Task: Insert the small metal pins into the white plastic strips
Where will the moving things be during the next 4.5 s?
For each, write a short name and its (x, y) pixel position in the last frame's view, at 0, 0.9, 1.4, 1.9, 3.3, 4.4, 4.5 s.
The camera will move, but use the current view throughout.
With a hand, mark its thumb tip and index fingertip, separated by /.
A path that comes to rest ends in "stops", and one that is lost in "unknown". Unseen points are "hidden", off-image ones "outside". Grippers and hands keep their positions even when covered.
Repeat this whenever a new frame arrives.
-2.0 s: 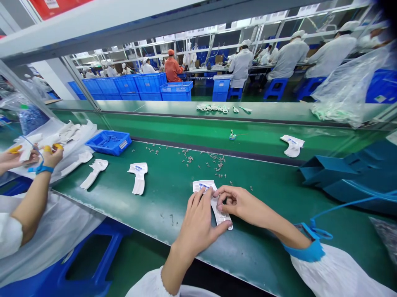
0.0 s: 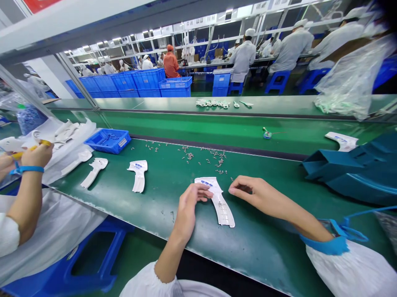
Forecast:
white plastic handle shell: (217, 199) (215, 197) (217, 198) (217, 196) (216, 192) (278, 132) (278, 132)
left hand: (196, 185)/(209, 189) (219, 203)/(216, 191) (226, 214)/(226, 196) (225, 213)/(224, 197) (224, 211)/(223, 195) (208, 201)/(213, 201) (208, 201)/(213, 201)
right hand: (230, 190)/(231, 195) (223, 204)/(223, 206) (228, 205)/(229, 208) (225, 202)/(227, 206) (220, 199)/(221, 201) (272, 155)/(248, 160) (278, 154)/(248, 159)

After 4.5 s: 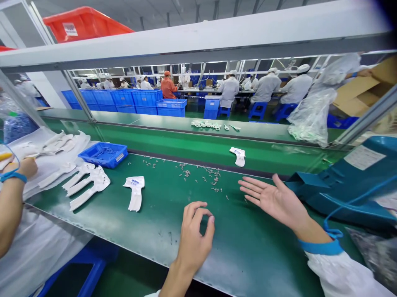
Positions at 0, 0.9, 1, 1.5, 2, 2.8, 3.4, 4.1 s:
white plastic handle shell: (135, 191) (145, 188) (154, 189) (183, 194) (211, 210) (220, 228) (220, 229) hidden
left hand: (209, 219)/(213, 219) (145, 193)/(143, 192) (146, 195)/(149, 193) (171, 202)/(181, 198) (218, 237)/(218, 220) (234, 261)/(220, 211) (234, 260)/(219, 209) unknown
right hand: (267, 175)/(242, 179) (249, 205)/(244, 203) (249, 206)/(247, 205) (246, 202)/(243, 202) (237, 211)/(235, 214) (224, 231)/(230, 236) (225, 233)/(226, 230) (228, 199)/(226, 200)

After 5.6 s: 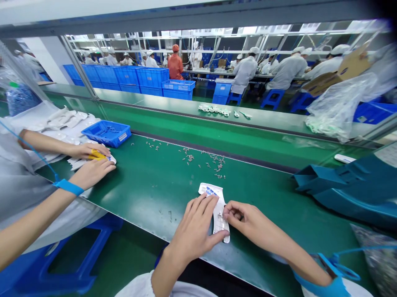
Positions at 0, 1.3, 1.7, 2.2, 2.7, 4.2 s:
white plastic handle shell: (218, 210) (219, 195) (250, 179) (256, 132) (292, 145) (292, 145)
white plastic handle shell: (100, 164) (100, 164) (100, 164) (100, 164) (100, 164) (230, 197)
left hand: (227, 235)/(221, 199) (213, 204)/(209, 176) (211, 180)/(198, 151) (249, 134)/(247, 126) (236, 145)/(236, 133) (219, 213)/(218, 193)
right hand: (224, 214)/(225, 220) (238, 188)/(227, 183) (267, 174)/(246, 173) (303, 170)/(263, 165) (306, 170)/(260, 167) (230, 203)/(228, 204)

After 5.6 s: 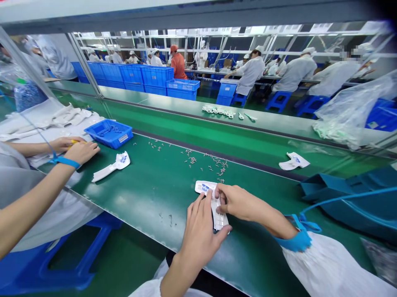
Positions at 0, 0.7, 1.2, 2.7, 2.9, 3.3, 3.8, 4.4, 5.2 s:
white plastic handle shell: (214, 203) (218, 206) (218, 205) (213, 205) (213, 205) (213, 205) (213, 206) (255, 152) (273, 155)
white plastic handle shell: hidden hidden hidden hidden hidden hidden hidden (104, 161) (91, 160)
left hand: (228, 229)/(213, 192) (225, 229)/(213, 193) (227, 229)/(214, 193) (228, 231)/(213, 191) (229, 233)/(214, 192) (229, 232)/(214, 191) (220, 229)/(210, 190) (220, 164)/(226, 138) (112, 162)/(99, 156)
right hand: (223, 211)/(219, 201) (226, 185)/(224, 188) (224, 187)/(221, 187) (227, 209)/(218, 211) (228, 208)/(218, 211) (228, 208)/(220, 206) (226, 204)/(229, 200) (253, 185)/(252, 187) (212, 191)/(212, 173)

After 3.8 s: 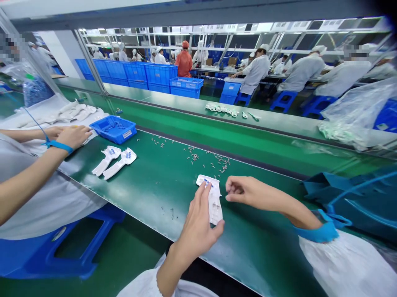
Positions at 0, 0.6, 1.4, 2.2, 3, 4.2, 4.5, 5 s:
white plastic handle shell: (213, 197) (257, 145) (273, 148) stops
white plastic handle shell: (121, 163) (121, 163) (121, 165) (212, 195) (217, 202) (212, 202) stops
white plastic handle shell: (107, 159) (107, 159) (111, 155) (190, 175) (193, 180) stops
white plastic handle shell: hidden (109, 153) (95, 154) (171, 177) stops
left hand: (220, 222)/(210, 184) (221, 160)/(228, 134) (115, 157)/(103, 150) (210, 195)/(202, 176) (204, 199)/(195, 179) (217, 225)/(210, 194) stops
right hand: (226, 198)/(229, 194) (254, 181)/(252, 183) (213, 186)/(213, 169) (229, 187)/(227, 188) (222, 205)/(224, 213) (215, 208)/(218, 203) (228, 177)/(221, 174) (228, 178)/(223, 175)

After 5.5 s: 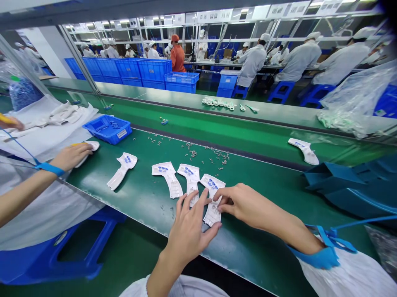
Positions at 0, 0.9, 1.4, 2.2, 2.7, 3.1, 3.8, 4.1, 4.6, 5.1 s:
white plastic handle shell: (213, 199) (211, 197) (219, 186) (236, 173) (251, 115) (305, 121) stops
white plastic handle shell: (191, 179) (191, 179) (191, 179) (191, 179) (191, 179) (191, 179) (191, 181) (200, 186) (215, 190) (216, 190)
left hand: (218, 224)/(210, 190) (216, 221)/(208, 189) (215, 206)/(217, 177) (217, 183)/(215, 157) (243, 120)/(241, 108) (259, 101)/(265, 121) (190, 194)/(190, 184) (198, 201)/(202, 190) (212, 201)/(218, 193) (208, 202)/(214, 196)
right hand: (220, 205)/(213, 204) (218, 205)/(215, 198) (257, 178)/(255, 180) (260, 177)/(256, 180) (261, 177)/(257, 180) (259, 177)/(255, 180) (226, 174)/(219, 174) (234, 176)/(228, 178) (234, 175)/(233, 176) (230, 182)/(227, 186)

